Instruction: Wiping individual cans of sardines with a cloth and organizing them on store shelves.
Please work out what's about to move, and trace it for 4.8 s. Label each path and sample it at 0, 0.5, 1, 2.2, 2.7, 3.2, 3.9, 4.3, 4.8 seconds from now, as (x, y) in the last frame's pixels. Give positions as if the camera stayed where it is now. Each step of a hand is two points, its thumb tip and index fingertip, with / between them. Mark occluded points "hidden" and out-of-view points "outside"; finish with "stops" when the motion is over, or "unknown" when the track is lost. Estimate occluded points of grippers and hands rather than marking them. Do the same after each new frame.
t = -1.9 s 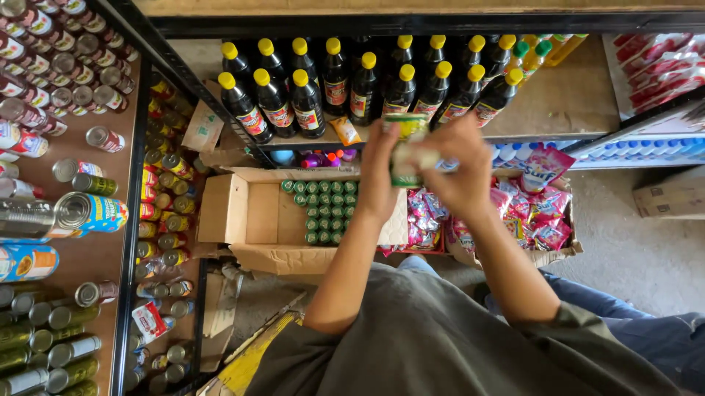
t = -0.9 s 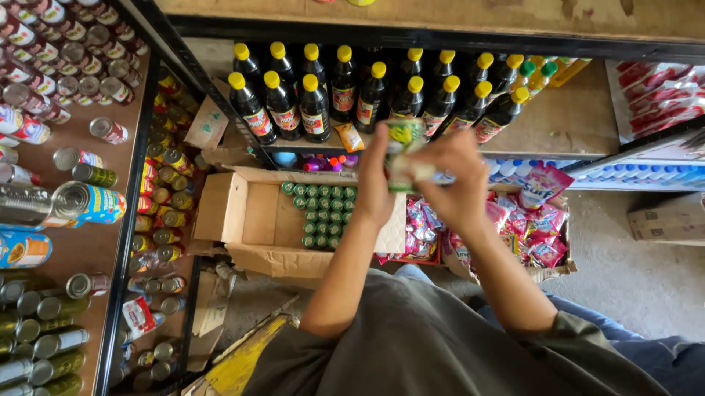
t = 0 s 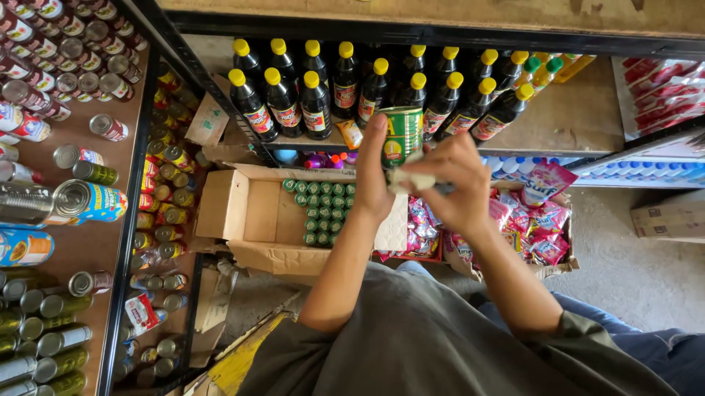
green sardine can: (402, 146) (413, 156) (417, 161) (422, 167) (418, 151) (430, 154) (414, 156) (408, 157) (419, 169)
small white cloth: (414, 178) (425, 156) (428, 125) (453, 128) (452, 153) (451, 143) (442, 175) (437, 178) (438, 161)
left hand: (378, 124)/(392, 112) (403, 122)/(408, 115) (395, 133)/(407, 118) (445, 165)/(448, 145) (435, 165)/(424, 124) (441, 162)/(434, 128) (436, 155)/(421, 129) (437, 156)/(409, 130) (440, 166)/(422, 142)
right hand: (402, 177)/(404, 166) (418, 155)/(424, 143) (420, 127)/(428, 115) (449, 133)/(453, 117) (450, 151)/(443, 152) (446, 136)/(440, 138) (433, 173)/(429, 173) (425, 171)/(421, 174) (436, 150)/(425, 158)

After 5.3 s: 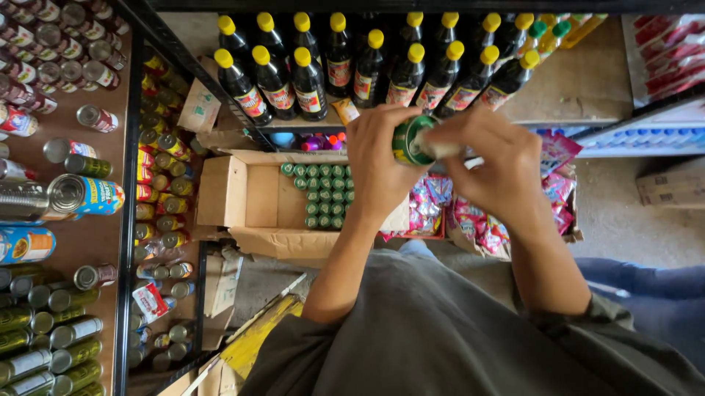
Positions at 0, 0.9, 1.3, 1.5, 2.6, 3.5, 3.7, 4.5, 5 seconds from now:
green sardine can: (414, 141) (420, 147) (435, 145) (448, 134) (470, 119) (466, 101) (471, 94) (480, 92) (477, 98)
small white cloth: (441, 148) (442, 152) (453, 139) (480, 115) (539, 98) (533, 75) (516, 98) (515, 98) (508, 106)
left hand: (442, 140)/(420, 111) (444, 151)/(430, 116) (464, 152)/(451, 115) (467, 146)/(454, 104) (448, 92)/(467, 95) (449, 70)/(463, 80) (455, 63)/(473, 76) (464, 57)/(486, 72) (461, 63)/(485, 76)
right hand: (445, 138)/(428, 145) (432, 139)/(422, 142) (447, 132)/(436, 136) (481, 105)/(471, 108) (540, 111)/(525, 110) (532, 94)/(523, 94) (514, 107)/(512, 105) (515, 109)/(513, 108) (512, 114)/(508, 113)

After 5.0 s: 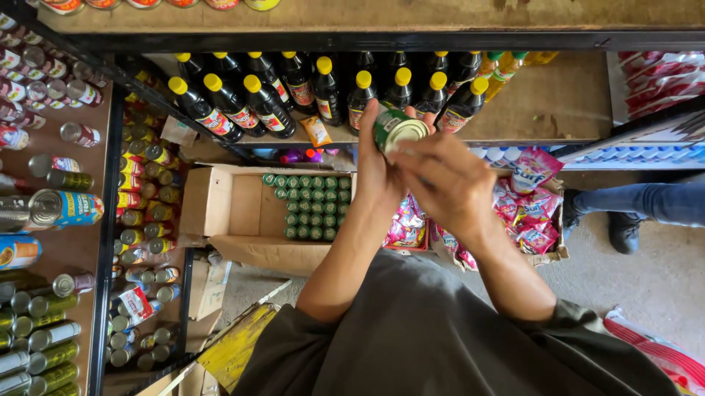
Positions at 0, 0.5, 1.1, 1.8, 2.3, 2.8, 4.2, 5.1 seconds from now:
green sardine can: (399, 133) (397, 139) (398, 141) (399, 141) (408, 141) (413, 146) (465, 56) outside
small white cloth: (393, 152) (412, 128) (422, 125) (398, 164) (400, 160) (438, 137) (480, 88) hidden
left hand: (377, 102)/(409, 112) (376, 106)/(406, 118) (378, 109)/(400, 118) (377, 107)/(405, 120) (389, 112)/(420, 122) (396, 113)/(422, 124) (425, 55)/(414, 7) (335, 246)/(140, 234)
right hand: (400, 158)/(391, 159) (407, 144)/(402, 148) (420, 141)/(412, 148) (409, 171)/(392, 177) (407, 167)/(398, 175) (433, 152)/(422, 159) (431, 86)/(463, 59) outside

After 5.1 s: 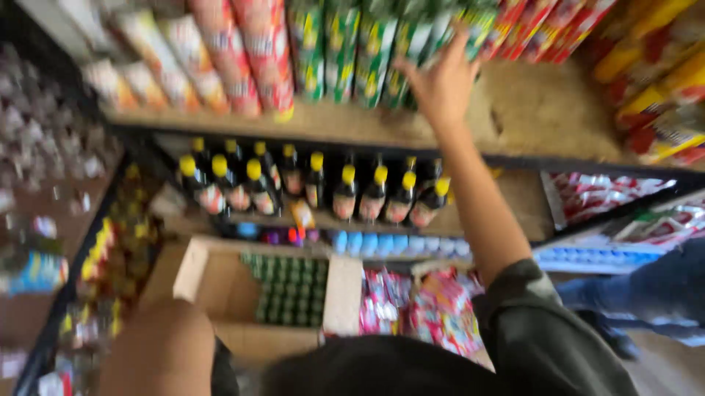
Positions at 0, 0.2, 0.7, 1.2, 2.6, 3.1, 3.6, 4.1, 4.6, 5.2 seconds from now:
small white cloth: hidden hidden (300, 166) hidden hidden (311, 223) (392, 200) (426, 207) (435, 216) (412, 231)
green sardine can: (262, 316) (262, 316) (262, 316) (262, 316) (282, 336) (326, 237) (389, 230) (396, 231) (402, 225) (384, 227)
left hand: (325, 246)/(232, 209) (297, 272)/(214, 244) (237, 286)/(198, 282) (157, 344)/(89, 350) (249, 334)/(227, 319) (291, 230)/(276, 220) (390, 217)/(379, 203) (414, 210)/(406, 196) (394, 201)/(411, 195) (369, 207)/(388, 197)
right hand: (392, 62)/(454, 26) (404, 69)/(457, 39) (273, 162)/(288, 133) (185, 264)/(177, 248) (261, 346)/(255, 328) (306, 224)/(300, 212) (393, 223)/(400, 172) (426, 229)/(436, 177) (436, 229)/(434, 207) (409, 243)/(411, 253)

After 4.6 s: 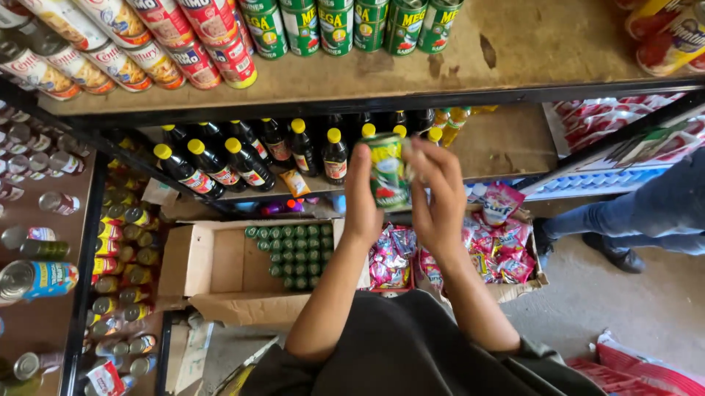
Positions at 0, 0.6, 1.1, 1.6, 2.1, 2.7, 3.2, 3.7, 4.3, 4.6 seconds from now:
small white cloth: (409, 160) (384, 178) (392, 157) (390, 156) (383, 185) (397, 159) (399, 162) (382, 190) (392, 163) (376, 191)
green sardine can: (387, 172) (366, 175) (383, 189) (381, 186) (370, 179) (384, 189) (384, 189) (364, 176) (381, 190) (358, 178)
left hand: (365, 149)/(384, 139) (341, 158)/(362, 145) (372, 167)/(379, 157) (368, 160)/(377, 145) (367, 158)/(369, 144) (379, 166)/(383, 152) (376, 166)/(384, 153) (357, 157)/(358, 143) (368, 166)/(376, 157) (340, 159)/(356, 148)
right hand: (412, 173)/(405, 151) (382, 191)/(385, 201) (389, 167)/(390, 170) (387, 170)/(390, 168) (382, 198)/(387, 200) (396, 170)/(402, 172) (398, 175)/(401, 176) (381, 201)/(384, 202) (389, 174)/(391, 173) (374, 203)/(377, 207)

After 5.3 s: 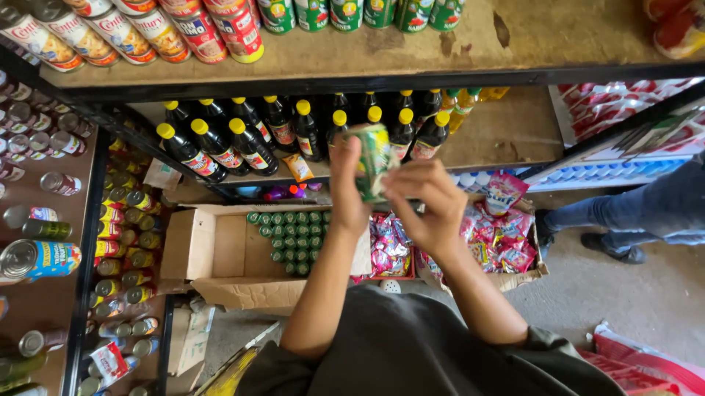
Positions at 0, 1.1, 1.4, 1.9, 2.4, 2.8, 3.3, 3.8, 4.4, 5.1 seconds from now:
small white cloth: (386, 178) (383, 147) (373, 136) (369, 153) (352, 181) (353, 180) (363, 169) (368, 142) (361, 173) (377, 144)
green sardine can: (371, 162) (373, 172) (377, 178) (365, 170) (345, 153) (347, 155) (356, 161) (371, 171) (358, 157) (378, 178)
left hand: (352, 141)/(368, 134) (357, 148)/(373, 138) (355, 150)/(373, 137) (347, 135)/(375, 132) (325, 136)/(340, 121) (327, 138)/(342, 129) (352, 140)/(350, 127) (358, 144)/(372, 135) (336, 142)/(360, 125) (363, 150)/(378, 135)
right hand: (383, 187)/(385, 187) (379, 165)/(379, 170) (377, 145)/(374, 141) (372, 171)/(371, 177) (353, 191)/(349, 189) (354, 191)/(351, 188) (362, 178)/(365, 182) (372, 146)/(371, 143) (366, 188)/(364, 194) (376, 153)/(379, 151)

